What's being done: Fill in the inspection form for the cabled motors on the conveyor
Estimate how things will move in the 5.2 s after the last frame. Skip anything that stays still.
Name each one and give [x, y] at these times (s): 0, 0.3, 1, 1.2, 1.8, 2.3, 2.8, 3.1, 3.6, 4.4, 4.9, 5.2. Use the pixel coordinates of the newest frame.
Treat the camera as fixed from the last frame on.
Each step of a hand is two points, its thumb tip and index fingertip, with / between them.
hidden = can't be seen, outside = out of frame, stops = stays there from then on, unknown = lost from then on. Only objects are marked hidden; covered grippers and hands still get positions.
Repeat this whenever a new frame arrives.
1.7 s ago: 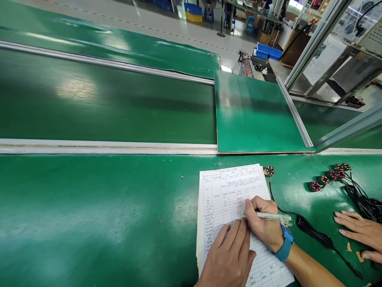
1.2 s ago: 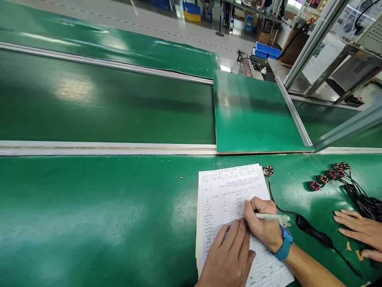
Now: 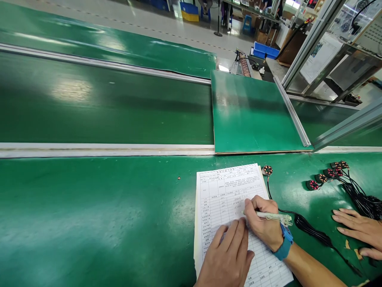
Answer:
right hand: [246, 201]/[258, 219] [246, 200]/[257, 218] [245, 200]/[257, 218] [246, 201]/[257, 218] [244, 202]/[249, 219] [244, 204]/[248, 218] [244, 202]/[249, 219] [244, 202]/[249, 218] [245, 200]/[247, 217] stops

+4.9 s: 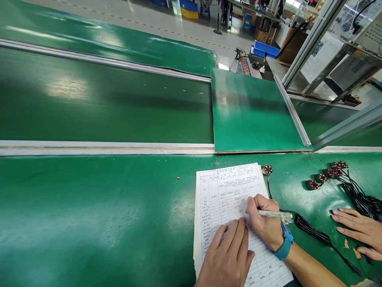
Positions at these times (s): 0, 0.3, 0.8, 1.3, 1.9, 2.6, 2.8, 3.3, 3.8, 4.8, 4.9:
pale green pen: [271, 214] [271, 214] [274, 213] [273, 213] [273, 212] [270, 215] [269, 214] [271, 214] [276, 213] [269, 221] [268, 221]
right hand: [248, 201]/[247, 214] [248, 200]/[248, 214] [250, 198]/[249, 214] [249, 199]/[248, 214] [249, 200]/[251, 213] [246, 202]/[246, 214] [246, 204]/[245, 215] [246, 202]/[250, 217] [253, 195]/[258, 213] [244, 205]/[254, 221] [244, 205]/[255, 222]

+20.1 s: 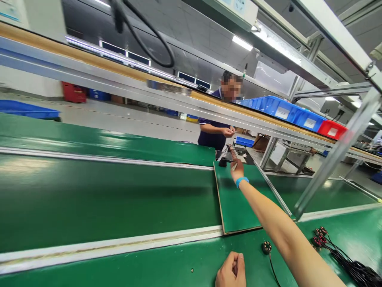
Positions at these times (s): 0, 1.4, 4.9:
pale green pen: [235, 166] [296, 273] [270, 234]
small motor with black cable: [273, 268] [273, 268] [284, 220]
left hand: [239, 254]/[241, 267] [243, 248]/[241, 265] [240, 241]/[244, 256]
right hand: [230, 160]/[232, 159] [291, 259]/[288, 247] [272, 229]/[268, 225]

